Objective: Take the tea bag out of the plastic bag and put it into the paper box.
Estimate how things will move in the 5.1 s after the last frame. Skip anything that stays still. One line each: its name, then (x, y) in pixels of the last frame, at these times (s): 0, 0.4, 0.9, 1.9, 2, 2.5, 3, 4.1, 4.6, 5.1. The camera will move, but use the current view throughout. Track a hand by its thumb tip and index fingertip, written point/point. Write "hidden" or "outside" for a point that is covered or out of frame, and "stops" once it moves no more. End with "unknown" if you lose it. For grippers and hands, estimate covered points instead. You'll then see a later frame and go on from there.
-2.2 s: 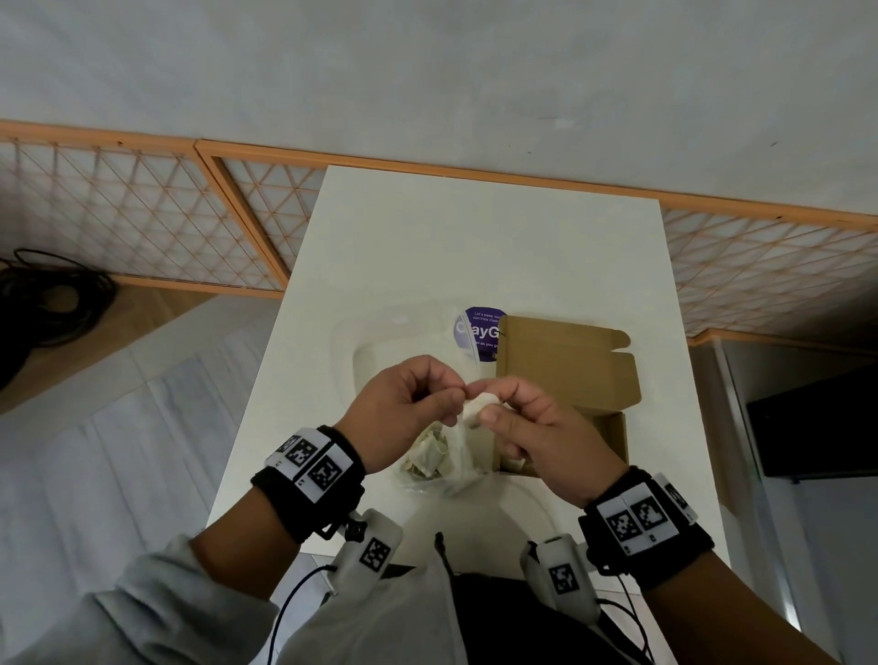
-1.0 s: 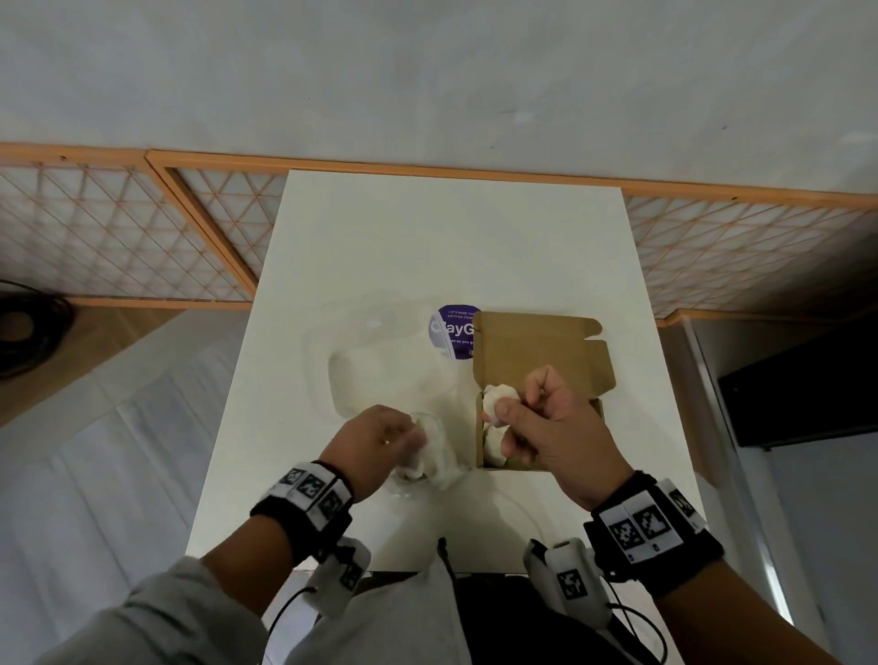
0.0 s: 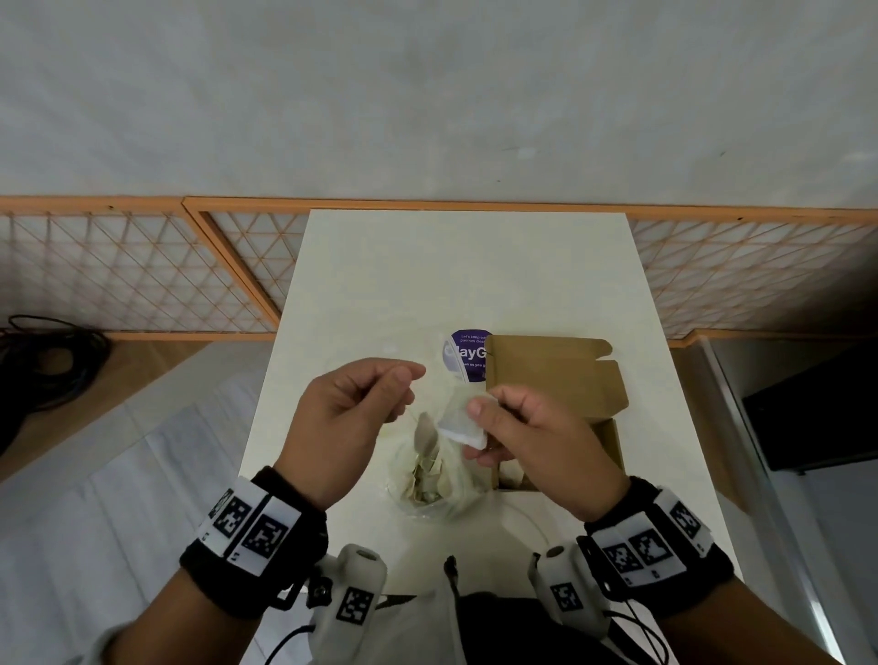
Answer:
small bunch of white tea bags: (462, 420) (471, 405) (474, 406) (473, 408) (472, 406) (481, 406) (495, 442) (488, 414) (453, 413) (460, 419)
left hand: (398, 374)/(418, 374) (448, 403)/(453, 414) (447, 414)/(452, 426) (457, 414)/(448, 427) (456, 415)/(447, 427) (421, 350)/(442, 358) (427, 461)/(412, 468) (406, 394)/(407, 428) (450, 424)/(443, 441) (437, 414)/(441, 425)
right hand: (475, 404)/(463, 423) (490, 394)/(466, 390) (500, 398)/(478, 385) (482, 396)/(466, 393) (484, 396)/(467, 395) (499, 395)/(483, 401) (513, 433)/(491, 433) (512, 405)/(486, 397) (458, 411)/(438, 396) (473, 403)/(450, 419)

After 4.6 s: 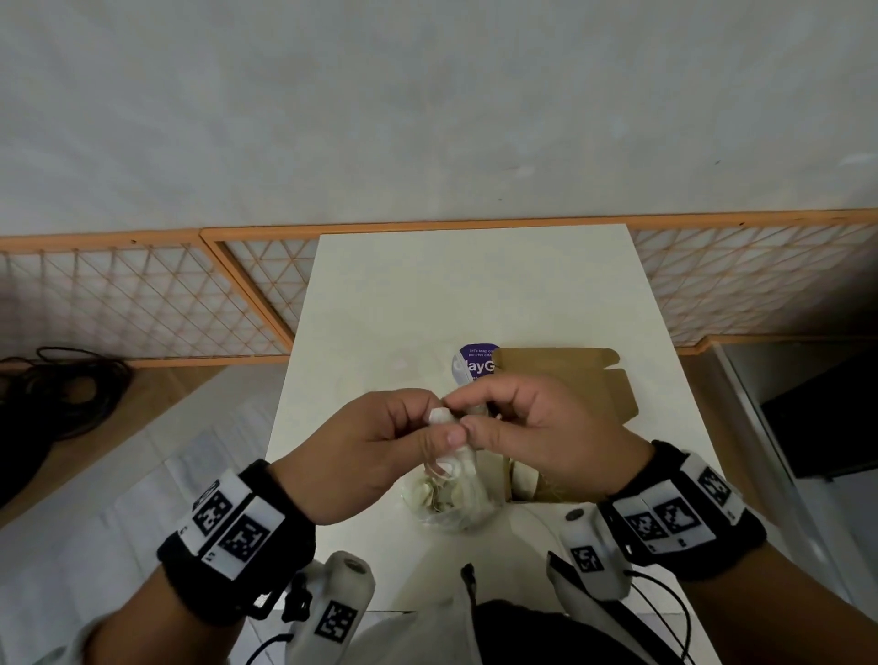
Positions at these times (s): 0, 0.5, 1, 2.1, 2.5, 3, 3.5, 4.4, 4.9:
small bunch of white tea bags: (460, 422) (466, 428) (471, 416) (490, 389) (484, 386) (481, 421) (472, 444) (598, 415) (554, 484)
left hand: (457, 433)/(451, 449) (444, 422)/(448, 434) (429, 399)/(453, 400) (416, 336)/(412, 352) (474, 373)/(478, 382) (483, 412)/(482, 364) (467, 418)/(465, 425) (479, 434)/(474, 435) (436, 493)/(430, 497)
right hand: (464, 419)/(445, 407) (478, 411)/(457, 428) (479, 406)/(469, 419) (502, 386)/(491, 397) (489, 390)/(480, 378) (501, 396)/(490, 348) (492, 420)/(481, 363) (607, 415)/(601, 408) (558, 481)/(579, 488)

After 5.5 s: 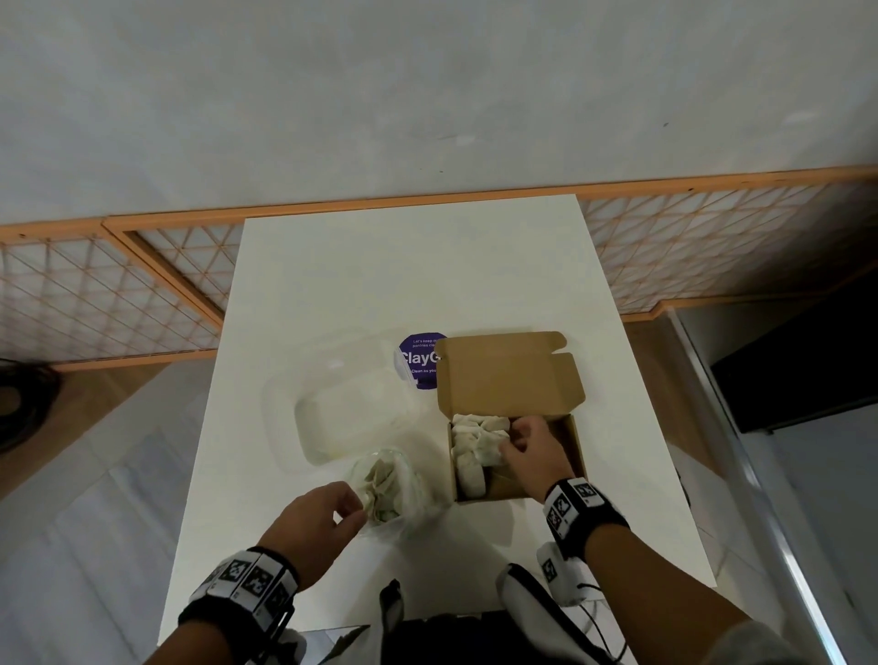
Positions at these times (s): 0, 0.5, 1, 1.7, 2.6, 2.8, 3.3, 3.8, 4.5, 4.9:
clear plastic bag of tea bags: (391, 492) (404, 485) (384, 499) (376, 505) (384, 506) stops
white tea bags: hidden hidden hidden hidden (372, 486) (369, 480) (311, 454) (286, 421) (329, 416) (334, 422)
left hand: (363, 511)/(359, 517) (398, 505)/(396, 474) (373, 497)/(373, 498) (317, 493)/(338, 491) (353, 463)/(369, 433) (357, 456)/(368, 457) (294, 406)/(324, 439) (281, 386)/(294, 410) (322, 404)/(319, 408) (329, 405)/(331, 389)
right hand: (499, 441)/(510, 429) (458, 478)/(454, 478) (404, 492)/(379, 459) (408, 466)/(395, 471) (386, 470)/(385, 482) (385, 467)/(386, 470) (394, 433)/(386, 439) (400, 436)/(365, 453) (353, 405)/(350, 398) (364, 404)/(344, 405)

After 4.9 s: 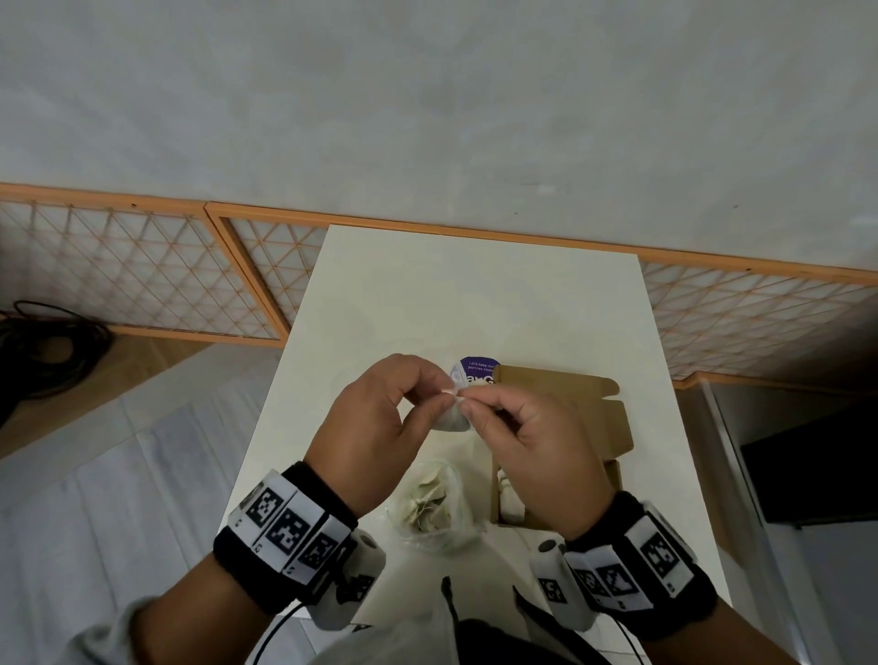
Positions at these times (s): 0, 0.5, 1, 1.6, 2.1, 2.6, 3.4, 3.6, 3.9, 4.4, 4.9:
clear plastic bag of tea bags: (435, 507) (435, 507) (435, 507) (435, 507) (435, 507) (435, 507) (456, 493) (456, 493) (453, 496) (425, 506) (390, 511)
white tea bags: (453, 411) (448, 436) (466, 452) (479, 439) (576, 437) (541, 485) (530, 495) stops
left hand: (447, 397)/(454, 382) (438, 417)/(444, 427) (460, 430)/(470, 434) (476, 417)/(478, 422) (448, 461)/(440, 467) (426, 500)/(420, 506) (441, 501)/(433, 501) (441, 498)/(424, 497) (440, 510)/(429, 506) (414, 506)/(421, 511) (401, 473)/(403, 457)
right hand: (473, 402)/(455, 400) (515, 400)/(495, 386) (480, 433)/(480, 349) (478, 432)/(474, 438) (584, 433)/(578, 437) (546, 491)/(552, 502) (531, 503)/(537, 510) (536, 497)/(537, 499) (503, 494)/(503, 498) (430, 502)/(429, 475) (440, 474)/(438, 448)

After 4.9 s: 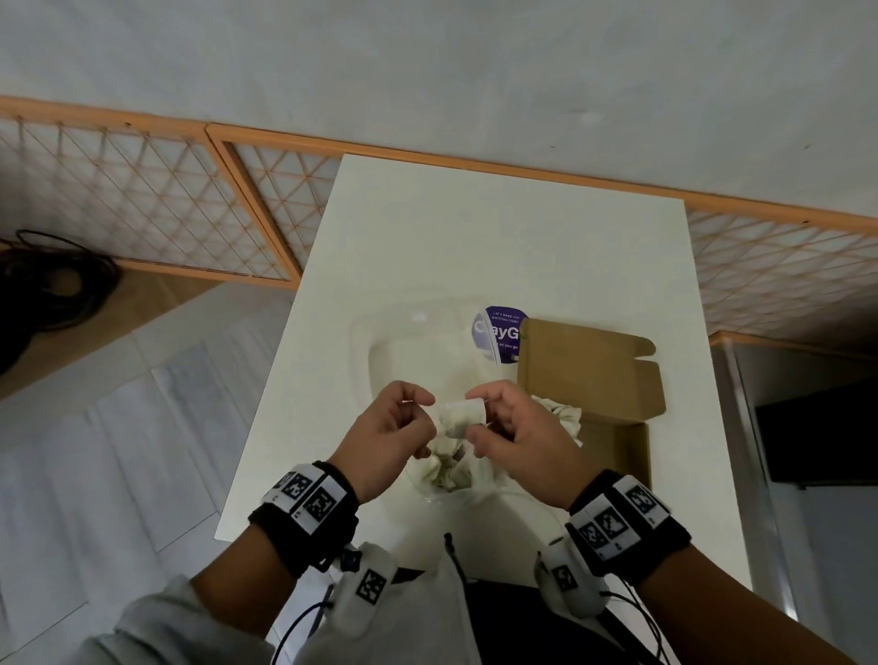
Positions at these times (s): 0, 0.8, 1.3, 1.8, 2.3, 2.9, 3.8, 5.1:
white tea bags with string: (460, 417) (431, 405) (391, 433) (396, 432) (442, 460) (525, 425) (515, 389) (387, 428)
left hand: (429, 428)/(430, 411) (421, 396)/(415, 408) (374, 424)/(374, 433) (384, 418)/(384, 429) (460, 475)/(457, 473) (530, 448)/(531, 456) (499, 388)/(497, 391) (382, 409)/(392, 410)
right hand: (469, 430)/(468, 404) (469, 429)/(463, 420) (437, 444)/(432, 442) (466, 430)/(465, 440) (498, 406)/(500, 417) (665, 306)/(654, 314) (558, 364)/(554, 387) (431, 458)/(444, 458)

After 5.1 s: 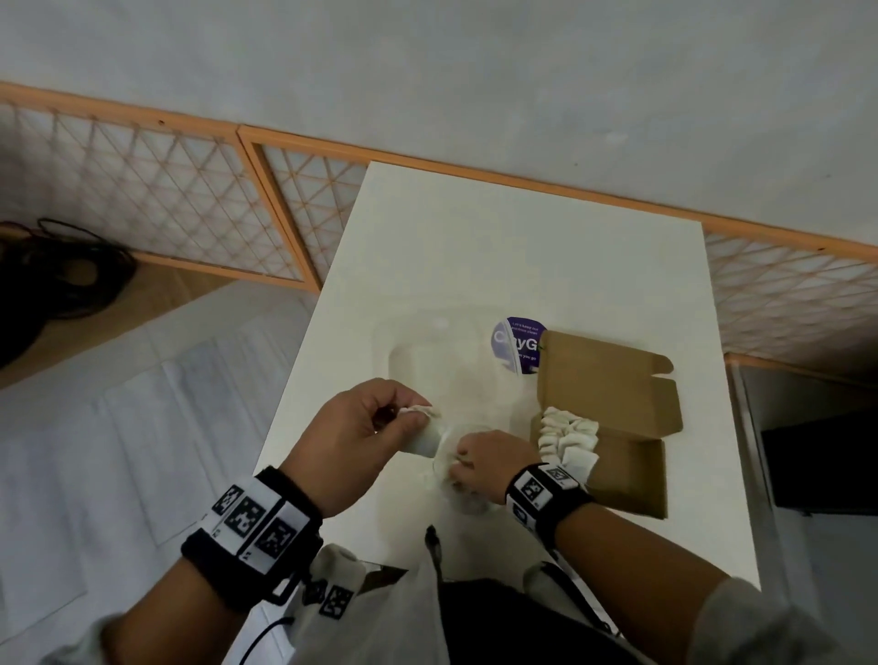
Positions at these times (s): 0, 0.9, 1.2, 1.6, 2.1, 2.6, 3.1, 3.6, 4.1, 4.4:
white tea bags with string: (423, 431) (421, 432) (449, 437) (520, 451) (520, 438) (501, 435) (440, 429) (416, 433) (447, 423) (523, 446)
white tea bag: hidden hidden hidden hidden hidden hidden hidden hidden (538, 429) (572, 403)
left hand: (418, 412)/(428, 413) (419, 414)/(430, 418) (454, 437)/(455, 444) (523, 439)/(532, 443) (516, 418)/(524, 421) (497, 418)/(506, 419) (436, 414)/(445, 412) (409, 414)/(420, 409) (444, 407)/(457, 409) (520, 420)/(528, 417)
right hand: (450, 463)/(462, 464) (492, 449)/(501, 453) (537, 448)/(545, 450) (550, 436)/(554, 441) (547, 412)/(540, 403) (526, 414)/(514, 383) (464, 466)/(470, 467) (463, 466)/(466, 470) (563, 419)/(565, 430) (602, 399)/(599, 405)

